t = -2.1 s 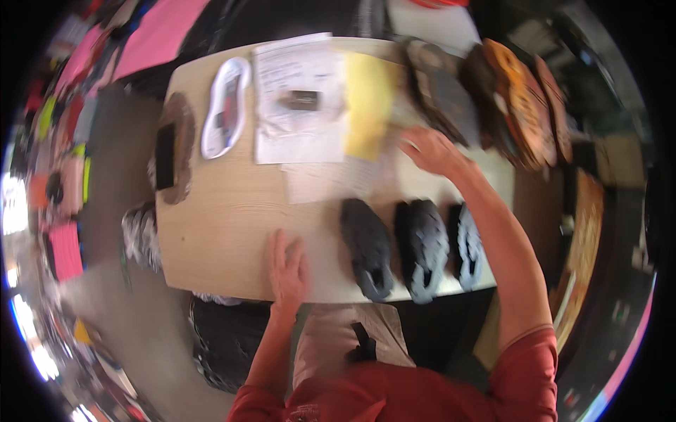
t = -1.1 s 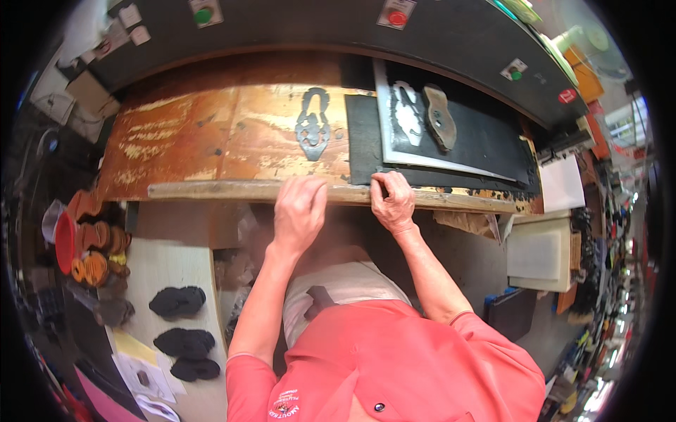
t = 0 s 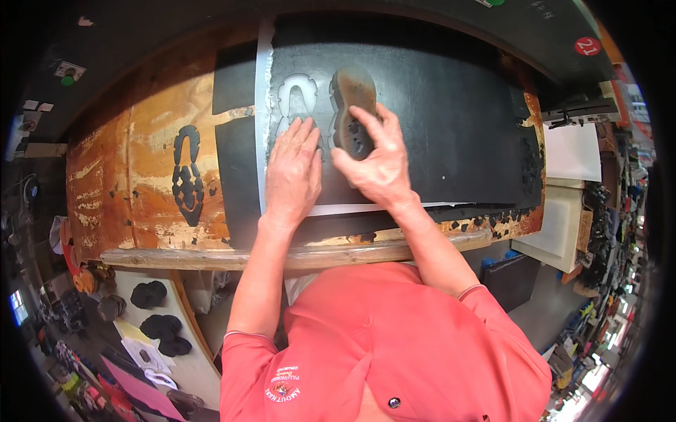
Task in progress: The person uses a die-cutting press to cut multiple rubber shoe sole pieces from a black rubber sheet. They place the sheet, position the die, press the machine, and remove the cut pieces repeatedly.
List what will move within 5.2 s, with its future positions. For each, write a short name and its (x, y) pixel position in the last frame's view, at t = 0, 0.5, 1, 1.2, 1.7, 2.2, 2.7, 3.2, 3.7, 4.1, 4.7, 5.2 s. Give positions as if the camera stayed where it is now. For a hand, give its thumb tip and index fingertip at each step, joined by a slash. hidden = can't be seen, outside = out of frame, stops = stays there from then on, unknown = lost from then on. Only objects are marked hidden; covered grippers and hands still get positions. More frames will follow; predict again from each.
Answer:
sole-shaped metal cutting die: (354, 112) (378, 120) (387, 123) (388, 122) (391, 122) (390, 113) (391, 120) (381, 126) (381, 126) (381, 126) (381, 126) (397, 113)
worn wooden sliding press tray: (306, 148) (306, 148) (306, 148) (306, 148) (306, 148) (306, 148) (326, 155) (346, 174) (343, 193) (342, 186) (330, 170) (329, 158)
black rubber sole cutout: hidden hidden (328, 126) (240, 150) (194, 164) (183, 168) stops
left hand: (314, 153)/(318, 130) (385, 186)/(374, 147) (301, 161)/(308, 155) (215, 184)/(221, 177) (181, 199)/(181, 195) (270, 186)/(268, 172) (348, 229)/(345, 229) (327, 214)/(319, 219) (327, 206)/(315, 214) (327, 205)/(314, 212) (353, 200)/(350, 198) (363, 167)/(367, 149)
right hand: (341, 152)/(358, 111) (376, 141)/(385, 105) (390, 137)/(392, 105) (393, 138)/(393, 106) (393, 141)/(395, 106) (380, 151)/(395, 114) (386, 164)/(410, 129) (512, 143)/(511, 147) (446, 195)/(450, 204) (446, 196)/(450, 205) (405, 166)/(425, 136) (399, 161)/(411, 117)

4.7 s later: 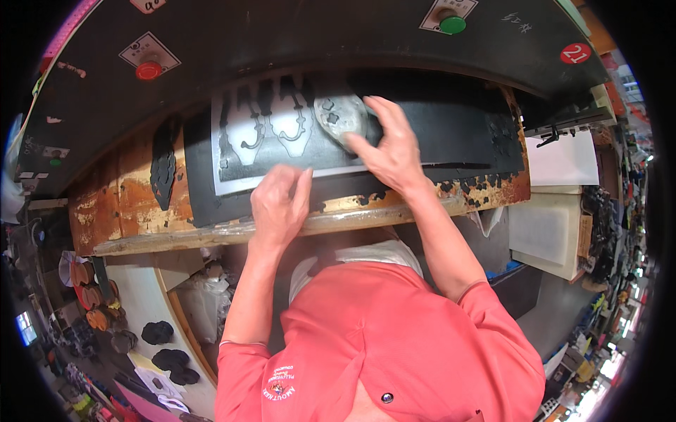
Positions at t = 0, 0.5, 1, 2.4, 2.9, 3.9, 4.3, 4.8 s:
sole-shaped metal cutting die: (340, 111) (349, 98) (368, 101) (377, 93) (386, 88) (414, 88) stops
worn wooden sliding press tray: (294, 160) (294, 152) (294, 152) (294, 152) (294, 152) (314, 142) (335, 109) (326, 105)
black rubber sole cutout: hidden hidden (341, 92) (167, 152) (169, 138) stops
left hand: (303, 174)/(301, 173) (314, 145)/(314, 126) (338, 111)/(320, 89) (156, 149)/(156, 154) (160, 143)/(156, 134) (323, 173)/(319, 176) (328, 103)/(317, 112) (327, 103)/(314, 111)
right hand: (352, 137)/(368, 107) (346, 133)/(354, 94) (374, 115)/(370, 86) (387, 111)/(383, 85) (381, 124)/(389, 90) (457, 57)/(462, 63) (440, 95)/(447, 104) (438, 100)/(440, 107)

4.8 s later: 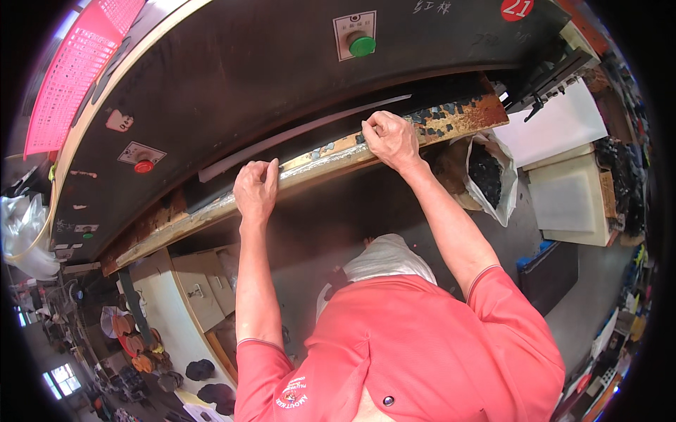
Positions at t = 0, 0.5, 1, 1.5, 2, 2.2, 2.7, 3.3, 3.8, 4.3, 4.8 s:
sole-shaped metal cutting die: (315, 131) (315, 131) (292, 145) (287, 141) (275, 146) (275, 146) (271, 148) (267, 155) (281, 140) (281, 140) (288, 142)
black rubber sheet: (321, 154) (321, 154) (313, 165) (309, 173) (313, 177) (315, 175) (314, 183) (308, 176) stops
worn wooden sliding press tray: (294, 156) (289, 187) (297, 206) stops
left hand: (275, 162)/(268, 171) (286, 209)/(282, 208) (218, 217)/(205, 214) (203, 222)/(202, 234) (185, 240)/(187, 251) (187, 228)/(190, 234) (184, 166)/(187, 173) (223, 186)/(222, 174) (270, 189)/(257, 171) (312, 182)/(301, 158) (234, 198)/(244, 194)
right hand: (368, 123)/(374, 129) (357, 152)/(364, 141) (321, 178)/(321, 140) (307, 181)/(305, 149) (280, 188)/(280, 157) (278, 188)/(278, 156) (280, 187)/(278, 155) (273, 189)/(273, 156) (301, 158)/(300, 134) stops

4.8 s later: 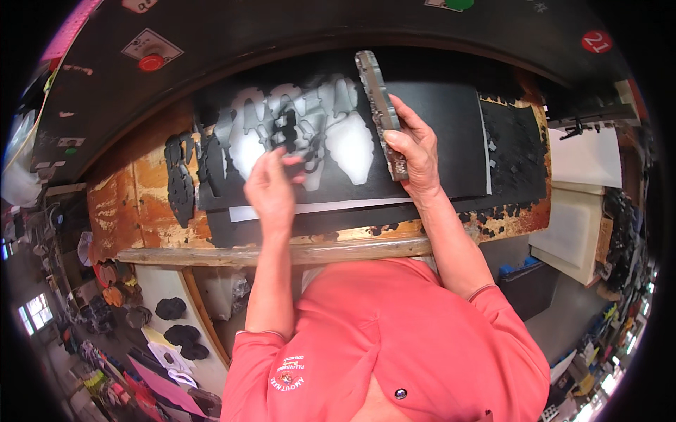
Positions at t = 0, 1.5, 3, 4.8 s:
sole-shaped metal cutting die: (382, 114) (386, 113) (397, 140) (392, 118)
black rubber sole cutout: (301, 127) (176, 178) stops
left hand: (272, 155)/(284, 151) (164, 204)/(168, 197) (329, 225)/(321, 233) (337, 217)/(332, 222)
right hand: (387, 132)/(384, 98) (396, 137)/(397, 99) (406, 137)/(423, 114) (387, 153)/(408, 116)

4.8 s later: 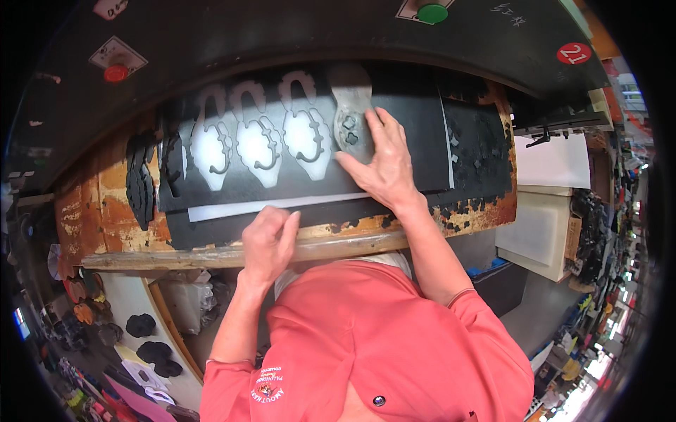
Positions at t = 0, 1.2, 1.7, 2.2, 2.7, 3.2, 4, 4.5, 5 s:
sole-shaped metal cutting die: (353, 114) (389, 114) (392, 113) (390, 112) (404, 104) (402, 113) hidden hidden (402, 136)
black rubber sole cutout: hidden (364, 134) (190, 146) (141, 176) (135, 174) (137, 182) stops
left hand: (296, 216)/(291, 222) (351, 147)/(350, 140) (171, 173)/(174, 165) (130, 203)/(134, 202) (128, 199)/(120, 198) (311, 226)/(310, 223) (310, 209)/(301, 215) (309, 208)/(300, 214) (310, 214)/(299, 224)
right hand: (347, 151)/(368, 113) (388, 128)/(387, 103) (399, 128)/(396, 101) (394, 133)/(397, 102) (390, 136)/(408, 103) (389, 150)/(412, 119) (421, 169)/(423, 175) (397, 193)/(400, 196) (410, 187)/(407, 189)

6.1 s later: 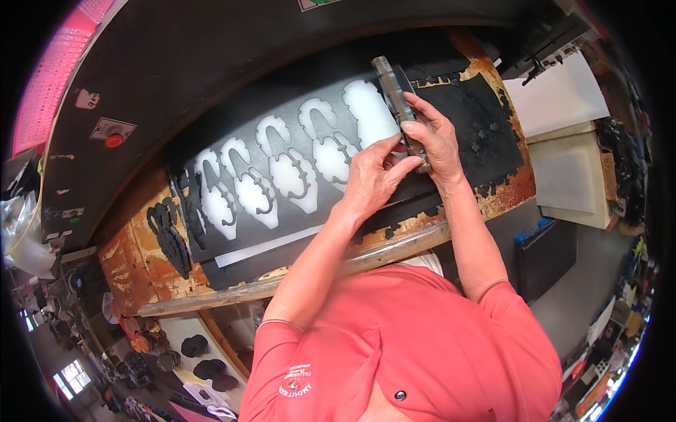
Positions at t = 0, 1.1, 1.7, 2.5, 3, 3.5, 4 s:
sole-shaped metal cutting die: (401, 113) (409, 110) (408, 112) (441, 122) (473, 110) (454, 122) (446, 130)
black rubber sole cutout: hidden (223, 186) (171, 235) stops
left hand: (416, 164)/(402, 138) (210, 213)/(211, 212) (166, 263)/(165, 265) (229, 212)/(226, 203) (228, 211)/(226, 203) (230, 211)/(225, 202) (360, 220)/(358, 191)
right hand: (404, 122)/(402, 96) (415, 122)/(414, 94) (414, 130)/(415, 96) (472, 118)/(433, 99) (505, 117)/(469, 90) (490, 116)/(450, 101) (496, 131)/(427, 111)

